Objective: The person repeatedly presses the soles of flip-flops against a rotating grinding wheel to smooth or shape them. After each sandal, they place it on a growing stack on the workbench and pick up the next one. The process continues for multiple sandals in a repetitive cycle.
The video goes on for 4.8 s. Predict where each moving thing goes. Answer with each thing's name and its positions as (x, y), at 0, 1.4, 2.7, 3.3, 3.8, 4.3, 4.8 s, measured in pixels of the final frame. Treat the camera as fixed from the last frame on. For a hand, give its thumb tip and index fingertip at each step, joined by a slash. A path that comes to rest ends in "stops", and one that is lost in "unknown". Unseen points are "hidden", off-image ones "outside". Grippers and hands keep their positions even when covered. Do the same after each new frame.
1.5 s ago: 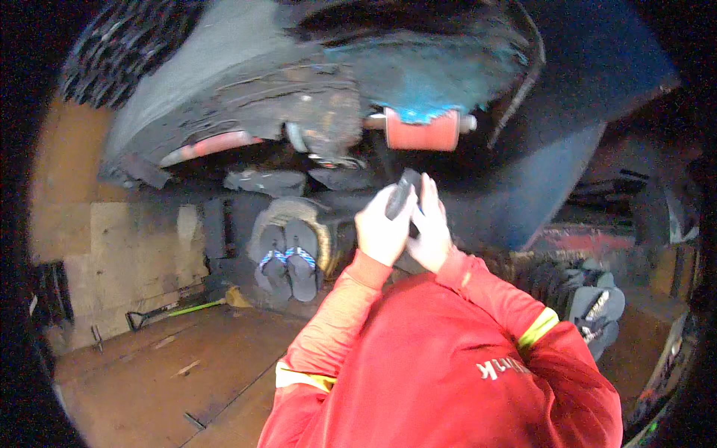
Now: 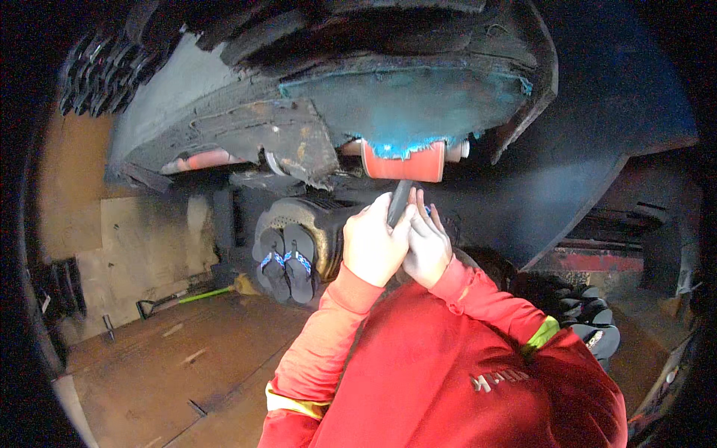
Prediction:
black flip-flop with blue patterned strap: (401, 207) (383, 222) (385, 262) (391, 233) (404, 215) (401, 222) (404, 208)
left hand: (409, 209)/(396, 196) (379, 254)/(367, 201) (366, 322)/(352, 281) (408, 216)/(399, 194) (412, 220)/(400, 192) (411, 197)/(393, 209) (414, 201)/(403, 198)
right hand: (396, 243)/(393, 211) (405, 193)/(393, 187) (401, 247)/(401, 191) (393, 261)/(387, 215) (411, 230)/(404, 201) (392, 256)/(393, 215) (406, 235)/(398, 210)

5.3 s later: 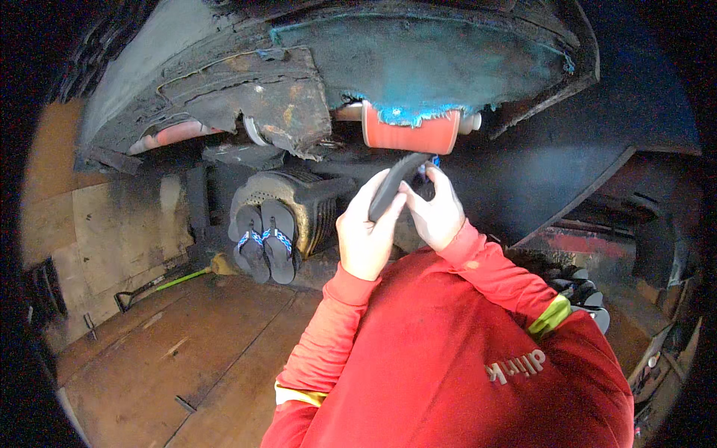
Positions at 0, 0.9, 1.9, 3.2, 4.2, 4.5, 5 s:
black flip-flop with blue patterned strap: (401, 183) (378, 181) (389, 212) (386, 233) (394, 201) (390, 193) (412, 195)
left hand: (399, 197)/(384, 173) (386, 184)/(376, 168) (389, 250)/(379, 216) (399, 199)/(388, 170) (402, 172)/(381, 166) (401, 171)/(384, 159) (415, 158)/(401, 155)
right hand: (415, 197)/(418, 168) (406, 165)/(389, 158) (418, 178)/(400, 160) (386, 256)/(381, 180) (381, 242)/(382, 183) (381, 240)/(376, 185) (403, 215)/(396, 162)

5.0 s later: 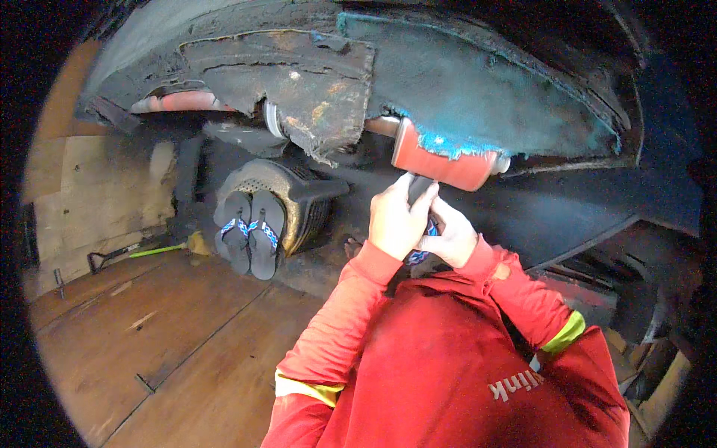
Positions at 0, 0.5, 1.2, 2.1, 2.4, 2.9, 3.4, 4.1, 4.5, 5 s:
black flip-flop with blue patterned strap: (421, 224) (270, 288) hidden hidden hidden hidden hidden hidden hidden hidden
black flip-flop with blue patterned strap: (235, 231) (235, 231) (235, 231) (235, 231) (235, 231) (237, 233) (241, 248) (436, 217) (438, 219) (431, 227)
left hand: (433, 189)/(417, 181) (241, 269)/(235, 248) unknown
right hand: (410, 243)/(411, 187) (342, 340)/(308, 315) unknown

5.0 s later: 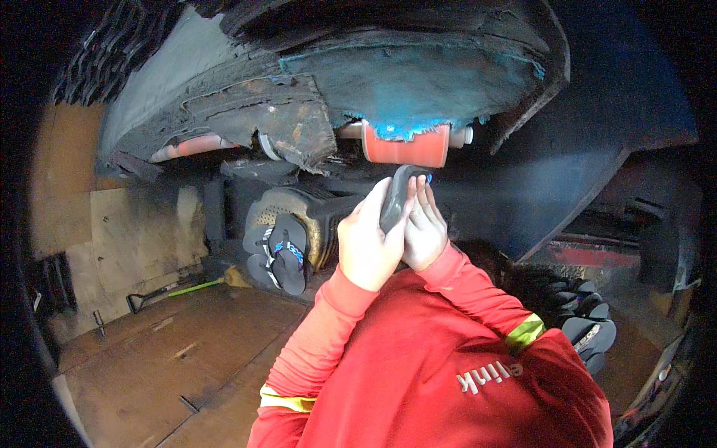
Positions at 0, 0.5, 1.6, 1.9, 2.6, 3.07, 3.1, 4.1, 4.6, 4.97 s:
black flip-flop with blue patterned strap: (403, 196) (395, 196) (376, 205) (367, 254) (391, 223) (408, 221) (408, 222) (396, 195) (398, 191) (392, 198)
left hand: (405, 206)/(391, 179) (398, 212)/(379, 189) (369, 219)/(353, 179) (359, 283)/(339, 230) (399, 202)/(387, 178) (415, 180)/(401, 165) (414, 181)/(400, 163) (404, 193)/(393, 182) (406, 194)/(394, 176) (381, 208)/(368, 184)
right hand: (392, 226)/(393, 199) (390, 225)/(387, 204) (401, 182)/(397, 161) (386, 221)/(381, 185) (392, 246)/(392, 181) (405, 225)/(398, 179) (407, 226)/(399, 176) (401, 218)/(393, 191) (398, 209)/(403, 175) (426, 178)/(421, 176)

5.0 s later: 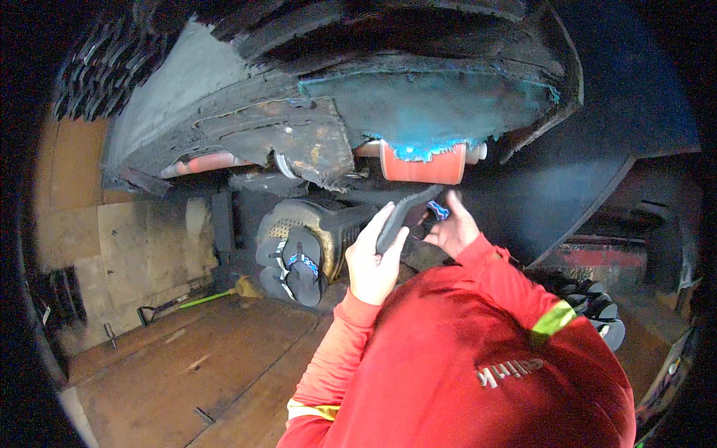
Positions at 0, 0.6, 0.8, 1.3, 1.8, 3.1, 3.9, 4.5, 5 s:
black flip-flop with blue patterned strap: (410, 215) (397, 215) (401, 213) (386, 240) (397, 245) (406, 252) (420, 240) (406, 237) (410, 217)
left hand: (402, 228)/(389, 204) (396, 221)/(388, 201) (407, 212)/(399, 190) (381, 270)/(371, 242) (387, 285)/(374, 256) (428, 224)/(410, 184) (419, 277)/(406, 211) (424, 204)/(403, 202) (422, 203)/(405, 192)
right hand: (442, 193)/(435, 190) (419, 204)/(401, 199) (423, 199)/(407, 198) (415, 218)/(423, 200) (423, 210)/(412, 195) (416, 212)/(404, 190) (413, 271)/(429, 196) (401, 254)/(403, 206) (402, 260)/(404, 210)

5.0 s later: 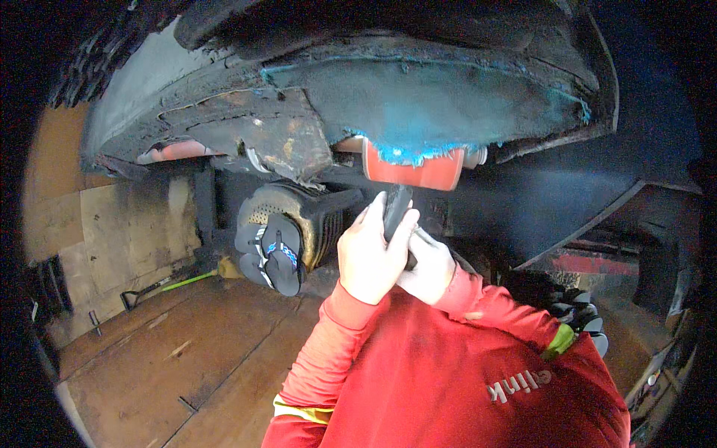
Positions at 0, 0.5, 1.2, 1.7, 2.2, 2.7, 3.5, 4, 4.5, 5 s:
black flip-flop with blue patterned strap: (398, 224) (406, 210) hidden hidden hidden hidden hidden hidden hidden hidden
black flip-flop with blue patterned strap: (282, 254) (282, 254) (282, 254) (282, 254) (282, 254) (383, 243) (390, 199) (392, 203) (397, 213) (403, 207)
left hand: (412, 213)/(394, 197) (395, 233)/(380, 202) (179, 312)/(216, 279) (238, 315)/(250, 308) (288, 290)/(300, 291) (357, 319)/(358, 307) (408, 215)/(397, 202) (410, 214)/(402, 205) (405, 248)/(385, 218) (408, 235)/(391, 209)
right hand: (387, 268)/(392, 214) (400, 251)/(395, 218) unknown

